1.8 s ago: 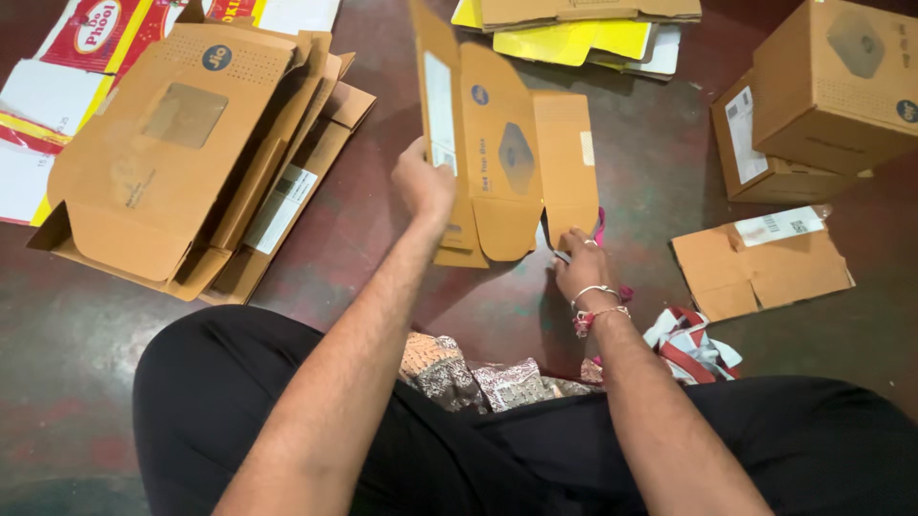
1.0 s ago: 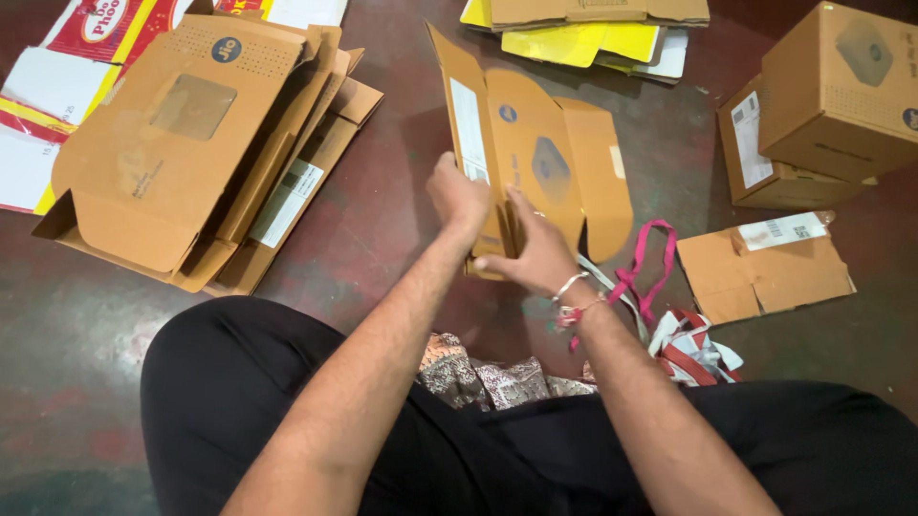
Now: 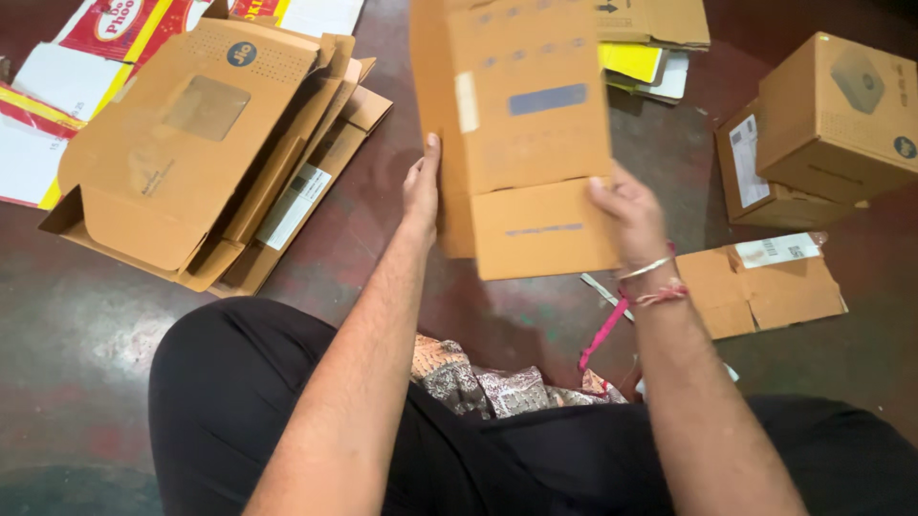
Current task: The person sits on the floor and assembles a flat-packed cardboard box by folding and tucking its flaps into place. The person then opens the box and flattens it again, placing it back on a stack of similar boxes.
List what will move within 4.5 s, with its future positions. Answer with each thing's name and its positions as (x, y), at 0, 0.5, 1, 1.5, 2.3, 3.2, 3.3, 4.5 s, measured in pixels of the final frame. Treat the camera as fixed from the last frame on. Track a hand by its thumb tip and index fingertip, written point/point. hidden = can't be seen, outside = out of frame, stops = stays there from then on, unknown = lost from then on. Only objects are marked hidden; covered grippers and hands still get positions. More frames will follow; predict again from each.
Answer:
flattened brown Jio set-top box carton: (519, 136) (538, 175) (530, 201) (540, 196) (544, 196) (551, 164) (557, 155) (489, 195)
left hand: (431, 143)/(444, 156) (430, 192)/(403, 195) (441, 213)/(423, 214) (479, 193)/(471, 176) (503, 251)/(471, 219) (521, 202)/(512, 190) (528, 177)/(528, 184) (443, 230)/(420, 225)
right hand: (591, 180)/(578, 153) (617, 223)/(605, 207) (603, 255)/(613, 256) (503, 261)/(511, 225) (511, 254)/(526, 220) (534, 248)/(540, 200) (545, 236)/(554, 189) (531, 247)/(529, 243)

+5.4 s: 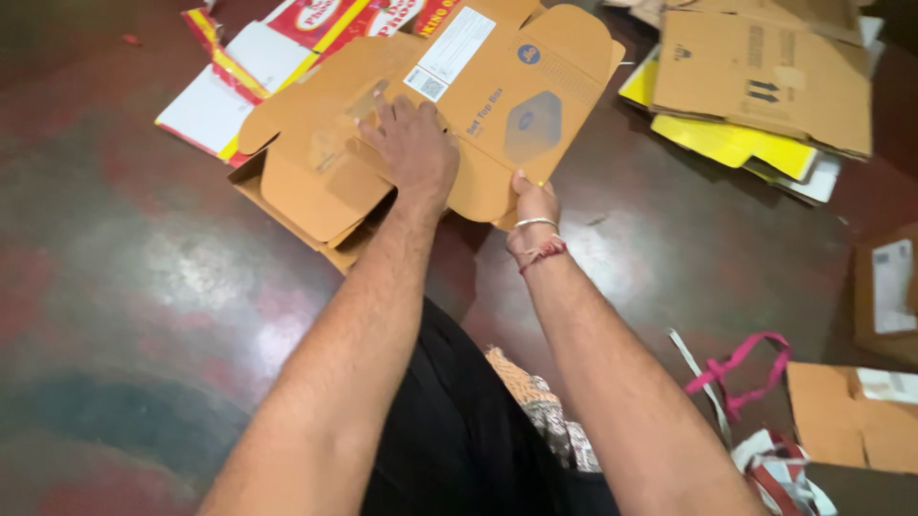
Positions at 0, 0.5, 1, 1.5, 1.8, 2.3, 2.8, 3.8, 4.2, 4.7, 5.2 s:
flattened brown Jio set-top box carton: (505, 103) (400, 89) (402, 90) (377, 73) stops
brown Jio set-top box carton: outside outside outside outside outside outside outside outside (912, 249) (917, 243) (905, 262)
left hand: (446, 135)/(430, 117) (423, 138)/(388, 115) (415, 134)/(392, 117) (544, 182)/(533, 131) (573, 199)/(576, 147) (647, 202)/(660, 148) (757, 227)/(781, 170) (905, 306)/(894, 257) outside/(892, 250) outside/(895, 252) (908, 300)/(888, 256)
right hand: (519, 170)/(521, 162) (431, 146)/(423, 152) (454, 165)/(448, 163) (597, 201)/(597, 193) (695, 210)/(697, 201) (825, 238)/(825, 229) outside outside outside outside outside

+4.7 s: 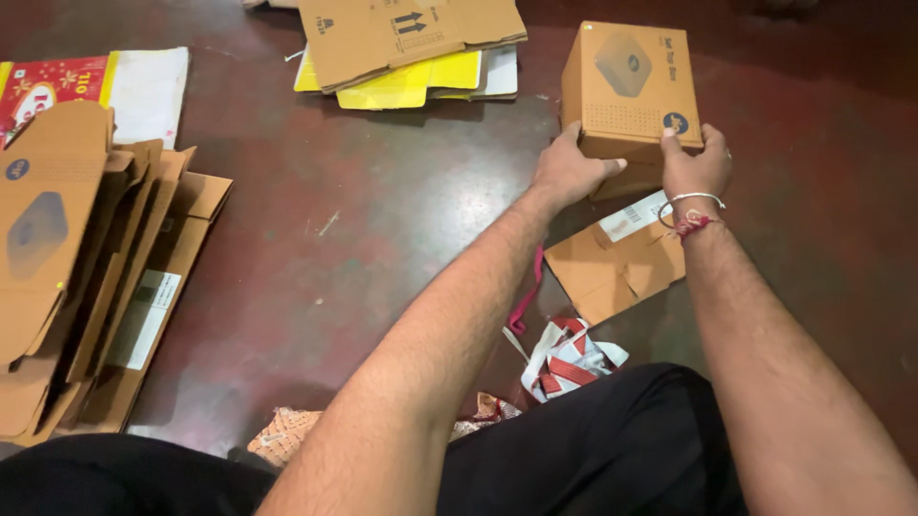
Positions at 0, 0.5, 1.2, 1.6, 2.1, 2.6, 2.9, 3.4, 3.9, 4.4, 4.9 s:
brown Jio set-top box carton: (631, 93) (624, 119) (557, 147) (520, 168) (455, 196) (449, 198) (442, 201) (395, 211) (401, 212) (400, 209) (402, 216)
pink ribbon: (528, 291) (528, 291) (528, 291) (528, 291) (528, 291) (528, 291) (528, 291) (528, 291) (520, 270) (504, 281) (504, 281)
thin white strip: (515, 341) (515, 341) (515, 341) (515, 341) (515, 341) (515, 341) (515, 341) (515, 341) (459, 289) (470, 288) (482, 286)
left hand: (621, 164)/(585, 125) (592, 172)/(569, 137) (516, 184)/(494, 152) (480, 204)/(458, 177) (419, 252)/(392, 239) (407, 263)/(386, 239) (399, 265)/(376, 241) (358, 274)/(322, 233) (386, 294)/(372, 239) (371, 261)/(319, 221) (389, 275)/(317, 230)
right hand: (668, 129)/(701, 124) (662, 142)/(680, 149) (592, 171)/(602, 178) (552, 191)/(569, 193) (473, 251)/(493, 242) (472, 246)/(494, 231) (471, 249)/(487, 232) (451, 262)/(450, 243) (478, 315)/(484, 288) (436, 252)/(448, 224) (445, 241)/(441, 226)

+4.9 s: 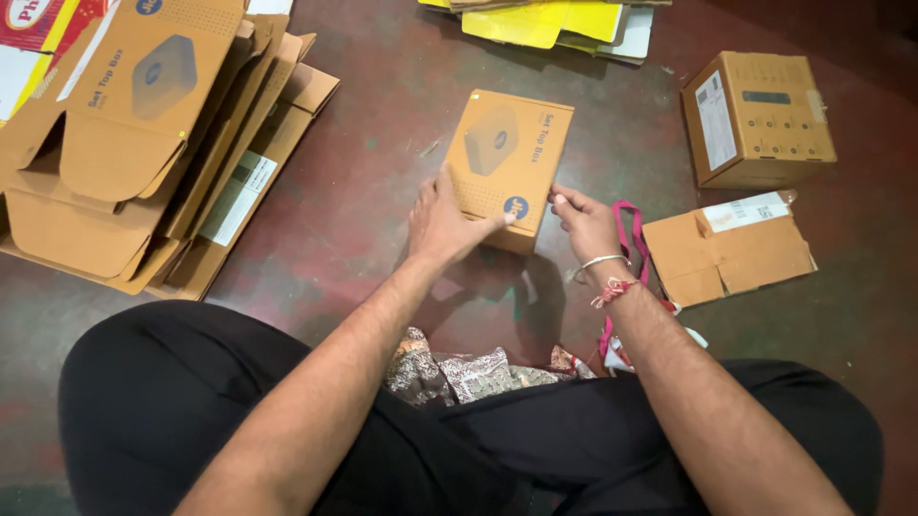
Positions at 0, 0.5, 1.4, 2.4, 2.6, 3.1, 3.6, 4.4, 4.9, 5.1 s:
brown Jio set-top box carton: (506, 168) (490, 164) (505, 160) (501, 156) (516, 163) (535, 172) (539, 152) (542, 157) (528, 161) (518, 162)
left hand: (511, 219)/(443, 160) (521, 211)/(424, 168) (505, 196)/(459, 171) (497, 192)/(464, 174) (498, 213)/(453, 179) (487, 182)/(445, 183) (508, 196)/(463, 172) (518, 232)/(474, 136) (518, 206)/(502, 172) (511, 209)/(488, 167)
right hand: (555, 200)/(550, 185) (527, 221)/(530, 185) (523, 201)/(551, 162) (516, 210)/(559, 167) (541, 183)/(562, 175) (577, 188)/(560, 188) (576, 192)/(551, 196) (554, 190)/(558, 185) (574, 180)/(583, 179) (532, 197)/(578, 161)

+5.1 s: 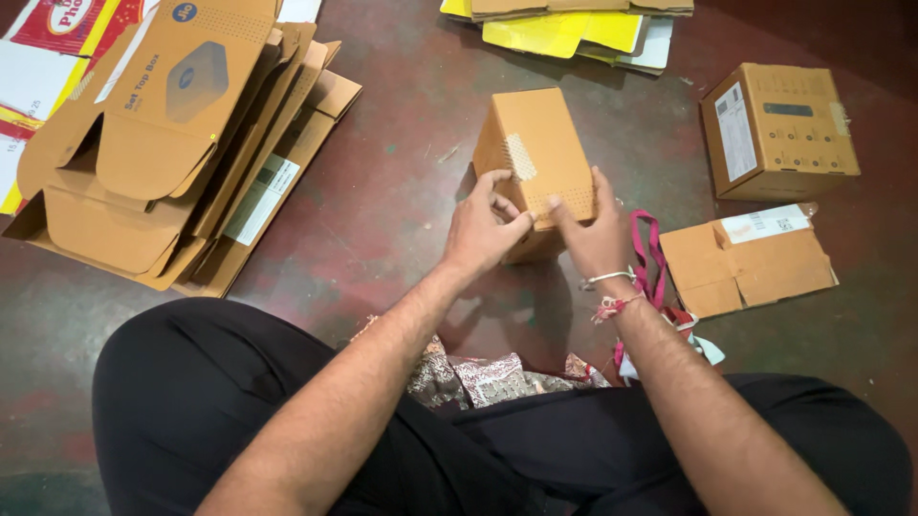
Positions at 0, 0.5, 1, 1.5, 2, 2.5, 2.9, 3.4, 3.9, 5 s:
brown Jio set-top box carton: (535, 169) (540, 164) (513, 181) (518, 187) (522, 189) (525, 189) (511, 183) (503, 170) (505, 168) (570, 134)
left hand: (527, 215)/(505, 173) (513, 208)/(514, 177) (471, 170)/(445, 143) (474, 174)/(452, 151) (500, 184)/(462, 157) (517, 199)/(458, 153) (515, 191)/(440, 185) (504, 184)/(491, 182) (501, 179)/(452, 175) (532, 218)/(522, 177)
right hand: (548, 203)/(594, 169) (518, 229)/(604, 166) (544, 249)/(581, 161) (534, 235)/(589, 159) (544, 219)/(584, 162) (542, 214)/(578, 164) (540, 210)/(573, 166) (535, 209)/(567, 162) (548, 196)/(566, 160) (643, 156)/(615, 155)

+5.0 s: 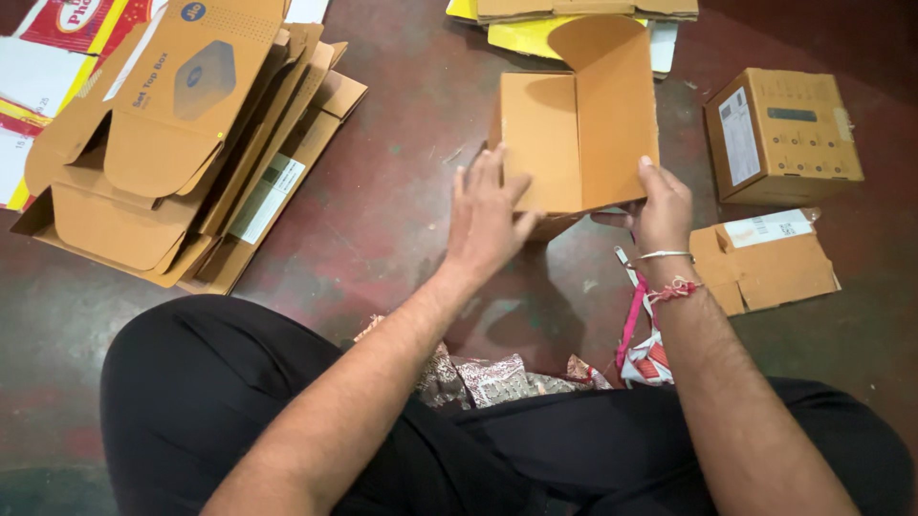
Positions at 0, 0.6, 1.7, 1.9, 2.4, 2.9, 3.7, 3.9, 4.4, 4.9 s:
brown Jio set-top box carton: (574, 136) (563, 149) (551, 146) (536, 146) (539, 147) (539, 148) (539, 167) (535, 171) (533, 175) (533, 181)
left hand: (535, 219)/(526, 178) (527, 203)/(502, 163) (537, 209)/(488, 158) (529, 207)/(471, 159) (529, 208)/(468, 148) (521, 209)/(467, 155) (502, 197)/(452, 147) (504, 196)/(451, 144) (503, 195)/(449, 145) (502, 191)/(439, 131)
right hand: (647, 159)/(619, 158) (601, 200)/(613, 191) (598, 219)/(613, 166) (590, 215)/(608, 157) (584, 203)/(601, 161) (586, 213)/(600, 171) (633, 225)/(644, 186) (624, 236)/(630, 199) (601, 254)/(606, 245) (558, 273)/(565, 236)

